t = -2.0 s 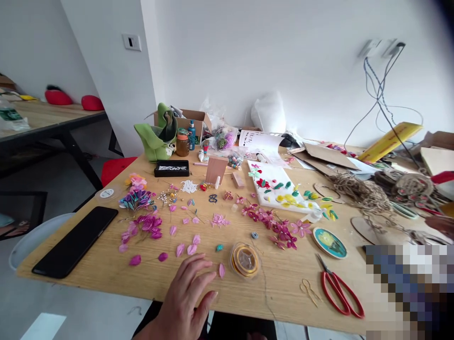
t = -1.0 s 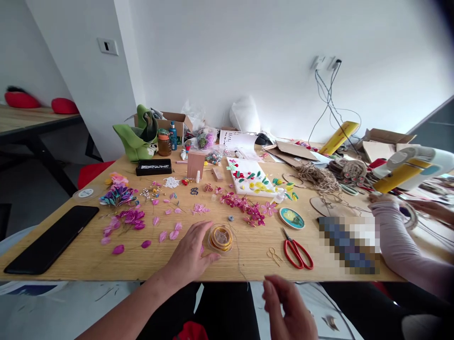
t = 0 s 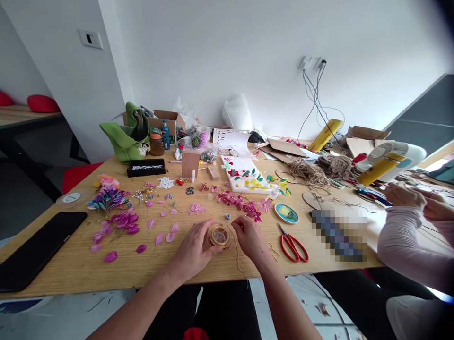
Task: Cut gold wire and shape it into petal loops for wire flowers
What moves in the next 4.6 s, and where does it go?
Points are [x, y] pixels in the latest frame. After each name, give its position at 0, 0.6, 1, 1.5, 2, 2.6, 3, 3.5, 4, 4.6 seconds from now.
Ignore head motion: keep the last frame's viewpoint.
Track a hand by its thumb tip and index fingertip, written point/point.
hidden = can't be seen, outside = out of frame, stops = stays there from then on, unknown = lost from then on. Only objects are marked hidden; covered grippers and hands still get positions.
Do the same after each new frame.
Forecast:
red-handled scissors: [291, 245] [291, 245] [291, 245] [291, 245] [291, 245] [291, 245] [289, 246] [286, 243] [295, 253] [262, 259]
thin gold wire strand: [230, 225] [221, 218] [223, 218] [226, 226] [224, 229] [226, 228] [226, 227] [226, 226] [226, 225] [224, 222]
left hand: [217, 244]/[215, 221] [211, 223]/[214, 222] [214, 224]/[216, 223] [217, 224]/[212, 224] [219, 226]/[214, 227] [215, 230]/[211, 227] stops
right hand: [236, 223]/[232, 228] [234, 218]/[232, 224] [235, 215]/[233, 220] [240, 235]/[238, 241] [232, 237]/[236, 235] [238, 236]/[237, 237] [297, 243]/[296, 246] [292, 243]/[292, 247] [304, 248]/[290, 249] [261, 232]/[247, 248]

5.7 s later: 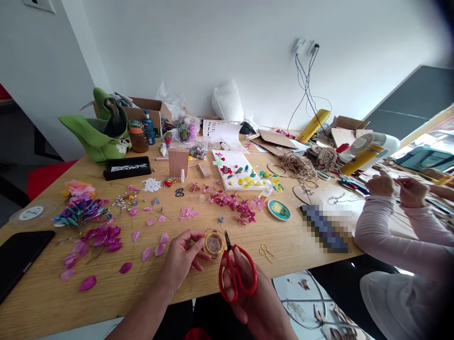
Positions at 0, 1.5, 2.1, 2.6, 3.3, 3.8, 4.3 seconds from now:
red-handled scissors: [235, 268] [225, 250] [221, 249] [219, 248] [220, 246] [222, 245] [224, 246]
left hand: [208, 239]/[206, 238] [208, 237]/[207, 238] [209, 237]/[208, 239] [210, 237]/[208, 239] [206, 232]/[207, 236] [211, 228]/[213, 231] [211, 230]/[214, 235]
right hand: [233, 248]/[223, 265] [224, 230]/[214, 253] [218, 231]/[212, 252] [215, 232]/[209, 254] [214, 233]/[212, 255] stops

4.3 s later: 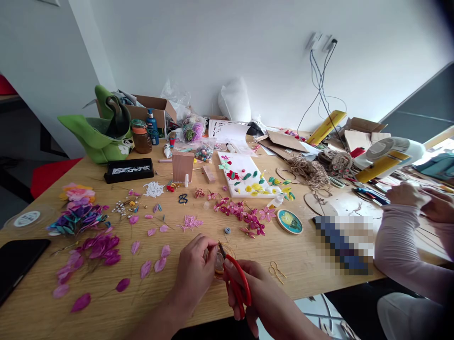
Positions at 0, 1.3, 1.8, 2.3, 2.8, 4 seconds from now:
red-handled scissors: [234, 277] [238, 268] [269, 286] [304, 271] [303, 262] [328, 299]
thin gold wire strand: [220, 246] [221, 246] [224, 244] [224, 245] [223, 251] outside
left hand: [216, 246]/[220, 252] [216, 245]/[221, 250] [217, 243]/[219, 248] [220, 245]/[220, 247] [222, 255]/[216, 254] [230, 330]/[228, 332]
right hand: [220, 259]/[221, 277] [224, 250]/[228, 275] [255, 265]/[255, 284] [299, 263]/[305, 279] [301, 254]/[307, 263] outside

